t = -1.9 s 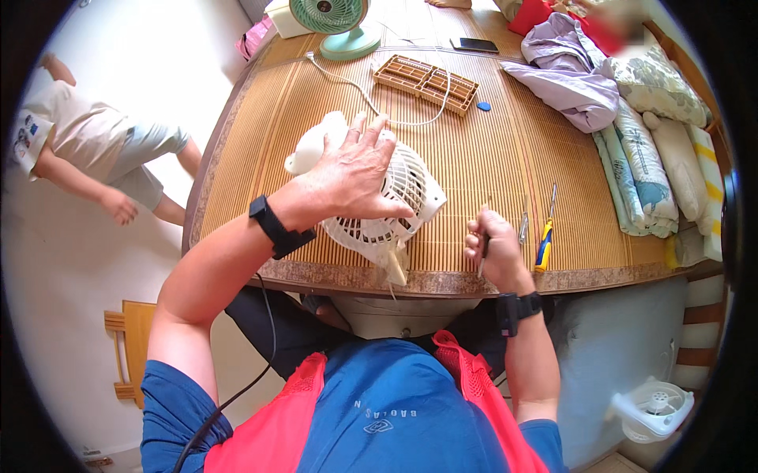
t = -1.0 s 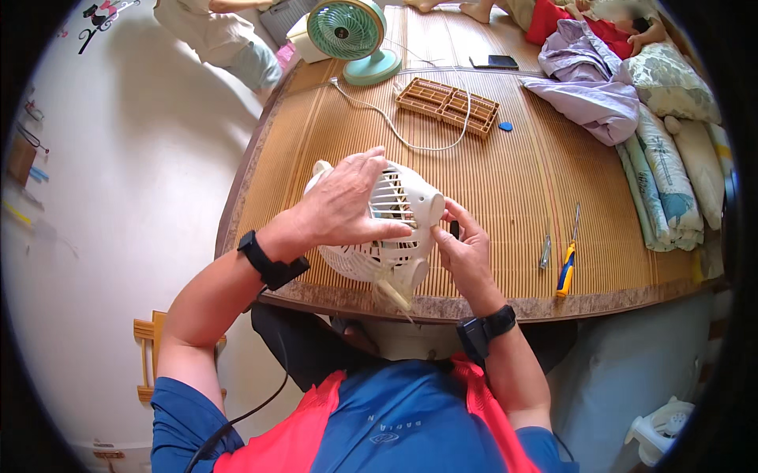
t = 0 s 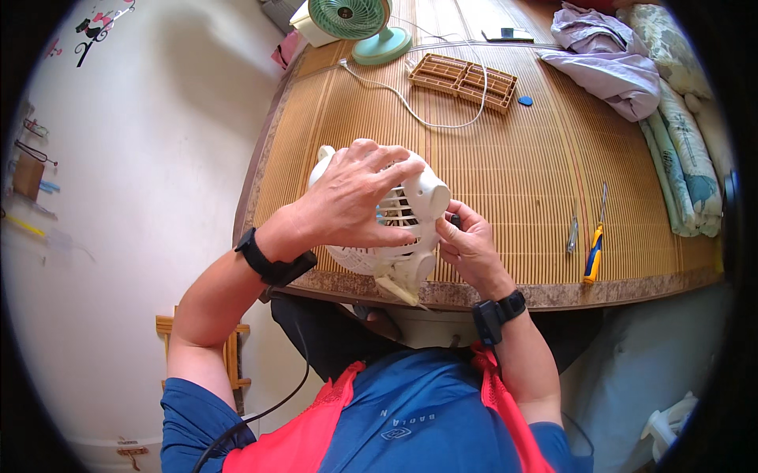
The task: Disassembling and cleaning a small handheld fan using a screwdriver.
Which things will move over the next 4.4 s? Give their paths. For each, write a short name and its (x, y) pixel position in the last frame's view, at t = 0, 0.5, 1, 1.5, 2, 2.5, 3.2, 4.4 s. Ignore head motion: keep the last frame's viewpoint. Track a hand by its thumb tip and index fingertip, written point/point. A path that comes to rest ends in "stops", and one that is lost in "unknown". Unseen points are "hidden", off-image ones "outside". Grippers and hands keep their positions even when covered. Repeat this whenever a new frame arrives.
white bear-shaped fan: (385, 219) (388, 216) (374, 220) (367, 229) (358, 237) (364, 231) (419, 218) (439, 214)
small black-handled screwdriver: (455, 221) (459, 219) (482, 217) (462, 236) (458, 213) (474, 205) (527, 250) (449, 292)
left hand: (405, 236)/(421, 166) (403, 233)/(412, 169) (409, 191)/(392, 162) (392, 151)/(391, 139) (329, 178)/(334, 160) (308, 325)/(288, 255) (377, 325)/(375, 302) (397, 296)/(387, 278)
right hand: (440, 217)/(433, 203) (445, 212)/(440, 205) (458, 209)/(455, 206) (422, 247)/(444, 191) (430, 220)/(436, 180) (450, 204)/(455, 183) (496, 240)/(504, 222) (423, 278)/(425, 268)

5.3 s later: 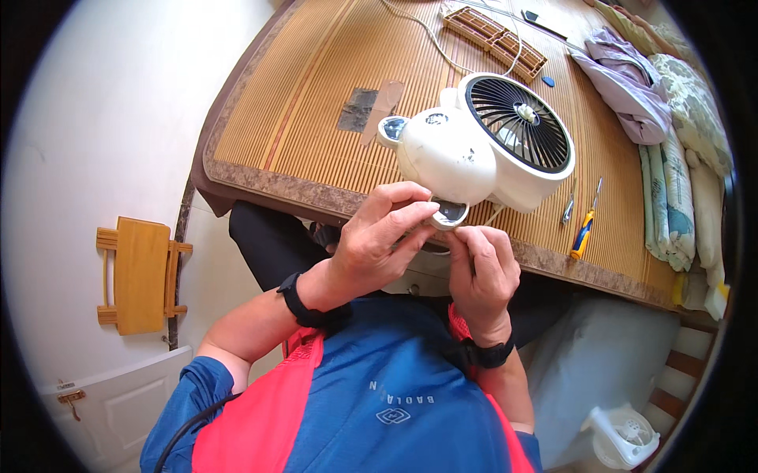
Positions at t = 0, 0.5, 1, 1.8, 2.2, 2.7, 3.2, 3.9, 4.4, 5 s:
white bear-shaped fan: (488, 148) (500, 146) (500, 149) (502, 142) (526, 147) (536, 154) (503, 156) (489, 165) stops
small black-handled screwdriver: hidden hidden (510, 238) (494, 236) (524, 255) (521, 269) (543, 263) (469, 248) (473, 264) (477, 282)
scrap of clear yellowish tape: hidden hidden hidden hidden (524, 212) (504, 229) (526, 225) (452, 214) (396, 215) (330, 160)
left hand: (427, 227)/(435, 205) (438, 215)/(452, 202) (444, 196)/(451, 173) (456, 189)/(470, 167) (472, 211)/(514, 161) (484, 194)/(525, 148) (434, 196)/(467, 165) (406, 261)/(431, 193) (369, 209)/(366, 199) (325, 153)/(333, 148)
right hand: (451, 234)/(463, 227) (461, 226)/(469, 226) (476, 213)/(500, 190) (475, 211)/(486, 208) (524, 221)/(517, 228) (524, 239)/(513, 250) (557, 242)/(547, 245) (458, 268)/(446, 227) (411, 248)/(404, 243) (441, 275)/(454, 261)

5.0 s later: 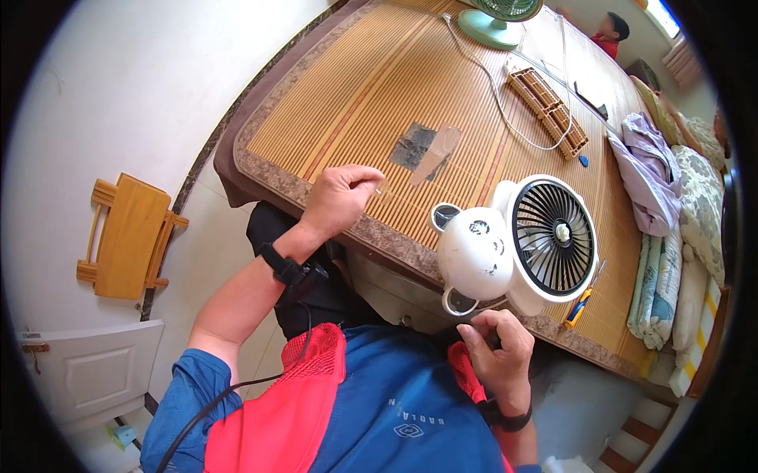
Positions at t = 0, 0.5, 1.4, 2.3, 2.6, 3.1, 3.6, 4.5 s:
scrap of clear yellowish tape: (378, 190) (458, 296) (457, 280) hidden hidden hidden hidden hidden
left hand: (375, 183)/(383, 179) (449, 292)/(461, 287) (438, 263)/(440, 259) (337, 147)/(347, 138) (361, 155)/(363, 148) (381, 199)/(384, 196) (442, 281)/(465, 267) (409, 269)/(411, 227)
right hand: (463, 328)/(479, 319) (462, 302)/(470, 291) (468, 332)/(487, 313) (604, 272)/(613, 261) (569, 296)/(580, 290) (455, 298)/(472, 274) (447, 287)/(460, 260) (411, 282)/(418, 265)

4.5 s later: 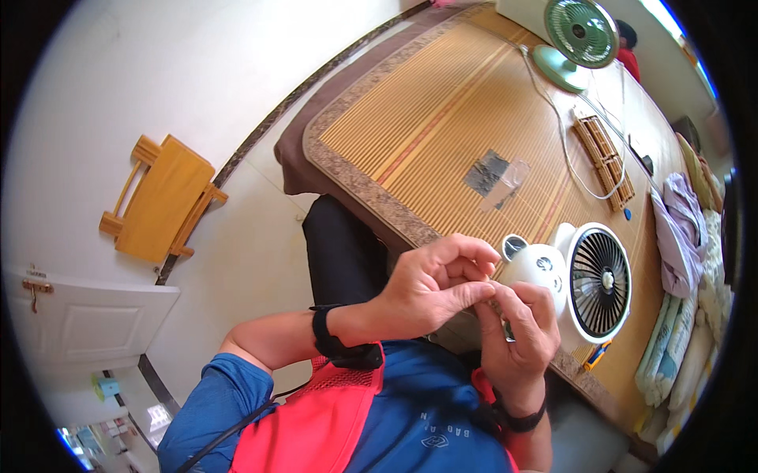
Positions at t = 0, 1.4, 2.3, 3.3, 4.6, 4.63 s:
white bear-shaped fan: (577, 284) (576, 284) (527, 218) (546, 218) stops
left hand: (484, 291)/(493, 253) (494, 308)/(557, 292) (461, 212)/(489, 214) (508, 284)/(509, 284) (527, 284)/(526, 288) (527, 286)/(527, 289)
right hand: (480, 304)/(494, 289) (596, 336)/(618, 326) (536, 231)/(564, 196) (525, 322)/(540, 310) (531, 322)/(537, 321) (531, 322)/(536, 321)

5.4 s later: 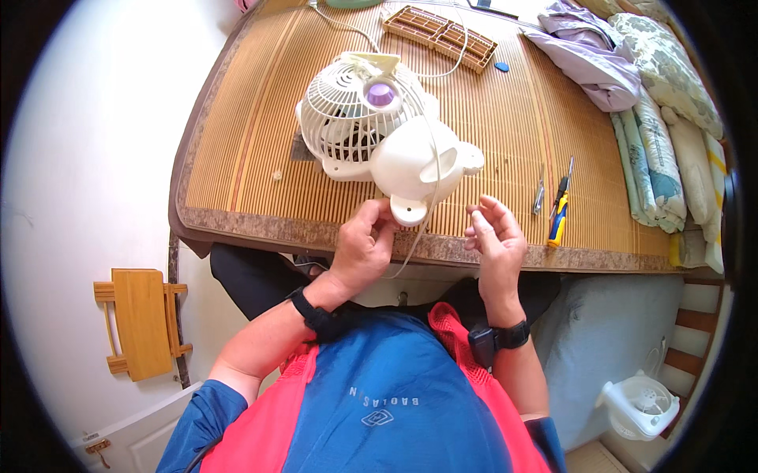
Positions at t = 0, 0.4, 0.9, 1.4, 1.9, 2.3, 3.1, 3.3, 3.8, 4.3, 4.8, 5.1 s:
left hand: (389, 220)/(392, 207) (352, 206)/(370, 200) (415, 203)/(450, 177) stops
right hand: (479, 209)/(483, 194) (483, 198)/(489, 189) (473, 201)/(480, 187) (476, 199)/(480, 189) (477, 196)/(481, 190) (475, 192)/(478, 188) (473, 196)/(476, 184) (473, 195)/(476, 187) (475, 186)/(479, 182) (494, 174)/(487, 176) (498, 174)/(491, 180) (489, 172)/(492, 177)

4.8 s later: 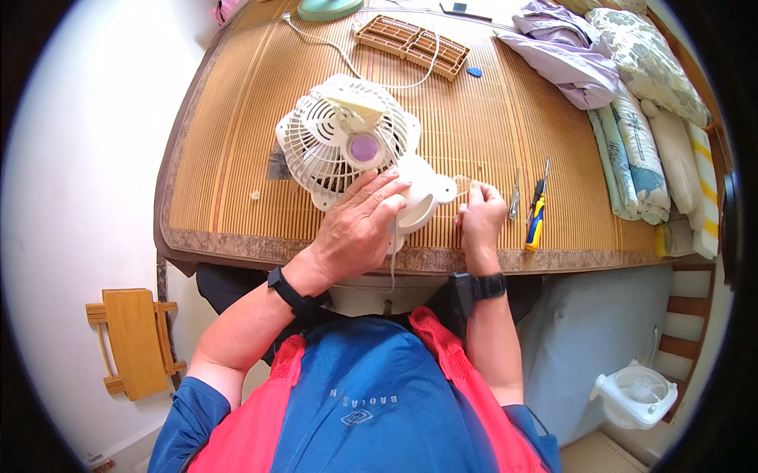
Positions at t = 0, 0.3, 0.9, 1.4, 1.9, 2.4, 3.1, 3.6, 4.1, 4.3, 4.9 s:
white bear-shaped fan: (361, 157) (362, 155) (361, 159) (321, 150) (332, 146) (344, 145) (343, 140) (343, 140) (339, 132) (355, 133) (345, 127)
left hand: (382, 220)/(403, 204) (374, 219)/(397, 204) (380, 233)/(389, 192) (353, 229)/(372, 141) (360, 224)/(382, 143) (360, 218)/(381, 151) (357, 215)/(381, 158) (358, 217)/(380, 160) (359, 209)/(379, 151) (362, 213)/(382, 157) (354, 214)/(375, 154)
right hand: (475, 180)/(468, 186) (465, 179)/(469, 183) (438, 196)/(427, 177) (390, 181)/(387, 160) (408, 176)/(404, 157) (437, 201)/(443, 179) (409, 206)/(410, 201) (407, 207)/(412, 203) (411, 210)/(416, 199) (414, 209)/(415, 193) (408, 216)/(401, 206)

